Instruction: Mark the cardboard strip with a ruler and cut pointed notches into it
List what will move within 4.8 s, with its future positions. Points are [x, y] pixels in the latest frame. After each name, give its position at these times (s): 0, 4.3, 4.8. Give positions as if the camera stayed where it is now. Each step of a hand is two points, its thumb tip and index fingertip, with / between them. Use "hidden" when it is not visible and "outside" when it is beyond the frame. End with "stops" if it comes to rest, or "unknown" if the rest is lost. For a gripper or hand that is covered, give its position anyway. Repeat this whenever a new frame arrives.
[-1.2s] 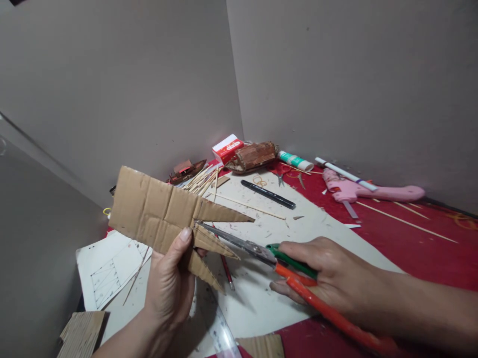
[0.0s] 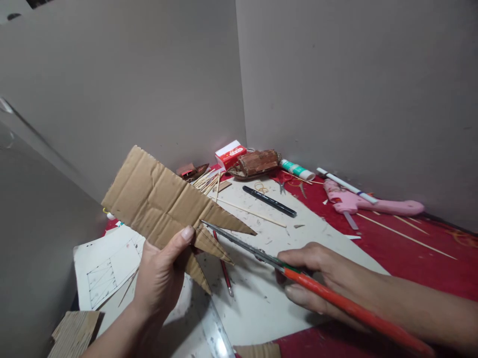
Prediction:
notched cardboard strip: [166, 209] [185, 221] [183, 211]
green and orange scissors: [284, 268] hidden [305, 293]
left hand: [190, 225]/[172, 199] [189, 273]/[199, 241] [187, 268]/[194, 241]

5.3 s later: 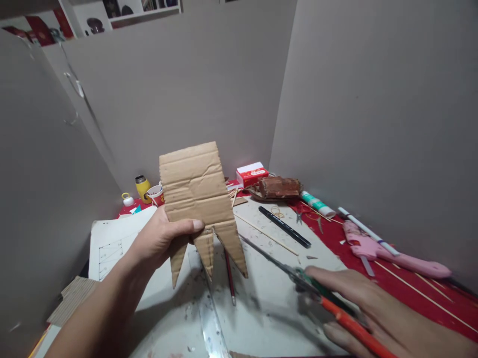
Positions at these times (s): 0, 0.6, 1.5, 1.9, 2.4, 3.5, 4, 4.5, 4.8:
notched cardboard strip: [198, 199] [213, 214] [218, 220] [219, 220] [215, 217] [203, 214] [176, 197] [204, 204] [284, 263]
green and orange scissors: [305, 280] [293, 254] [296, 262] [297, 264] [299, 264] [296, 266] [305, 289] [371, 243] [380, 234]
left hand: [206, 223]/[203, 216] [219, 230]/[220, 216] [222, 237]/[224, 222] [223, 235]/[225, 221] [224, 232]/[224, 219] [222, 225]/[211, 209] [200, 207]/[187, 192] [223, 224]/[214, 204] [312, 303]/[302, 276]

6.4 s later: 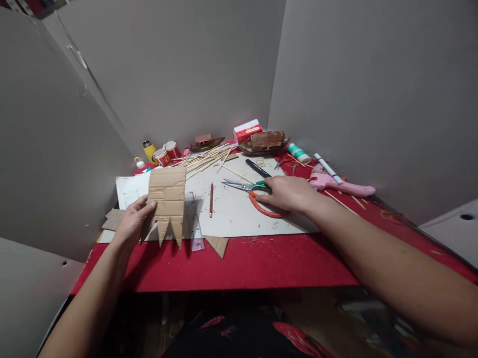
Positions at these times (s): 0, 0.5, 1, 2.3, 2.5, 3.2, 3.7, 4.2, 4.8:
notched cardboard strip: [167, 201] [162, 211] [150, 221] [199, 212] [205, 211] [213, 208] stops
clear plastic ruler: [196, 225] [196, 225] [194, 224] [228, 185] [236, 177] [223, 189] [233, 185] [234, 198] [233, 197]
red pencil: [211, 199] [211, 200] hidden hidden [263, 172] [244, 174] [248, 177] [242, 191] [240, 192]
left hand: [161, 202]/[160, 194] [152, 212]/[153, 202] [142, 223]/[146, 212] [194, 210]/[194, 200] [197, 212]/[198, 204] [213, 220]/[209, 199] [193, 205]/[193, 200] [215, 260]/[231, 249] [224, 260]/[225, 252]
right hand: [256, 193]/[268, 191] [212, 210]/[207, 204] [207, 207]/[196, 210] unknown

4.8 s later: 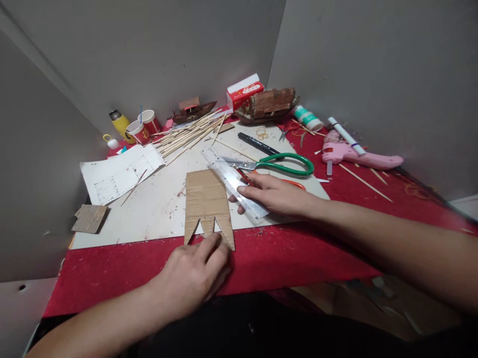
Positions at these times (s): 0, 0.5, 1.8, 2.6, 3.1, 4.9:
clear plastic ruler: [235, 185] [234, 186] [216, 188] [198, 183] [193, 200] [215, 212]
red pencil: [245, 178] [245, 177] [259, 180] [262, 170] [257, 177] [248, 201]
left hand: [228, 266]/[227, 253] [200, 231]/[198, 228] [187, 195]/[191, 174] [185, 183]/[183, 191] [195, 192]/[189, 199] [208, 179]/[200, 170]
right hand: [234, 189]/[235, 192] [231, 191]/[232, 191] [235, 190]/[249, 205] [237, 179]/[237, 185] [238, 187]/[245, 196] [243, 202]/[236, 203]

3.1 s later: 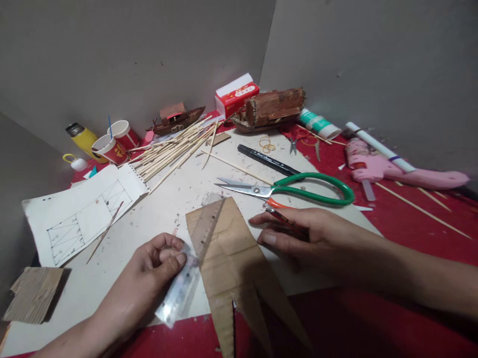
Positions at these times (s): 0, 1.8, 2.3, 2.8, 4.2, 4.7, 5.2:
clear plastic ruler: [191, 261] [225, 272] [225, 270] [224, 268] [228, 274] [225, 271] [223, 269]
red pencil: [282, 219] [271, 252] [265, 270] [256, 267] hidden [257, 278] [258, 279]
left hand: [193, 252]/[185, 254] [208, 221]/[193, 200] [203, 257]/[205, 223] [205, 260]/[213, 231] [212, 268]/[209, 235] [208, 265]/[209, 233] [208, 264]/[210, 232]
right hand: [257, 238]/[265, 246] [263, 254]/[252, 253] [266, 268]/[243, 259] [254, 263]/[231, 249] unknown

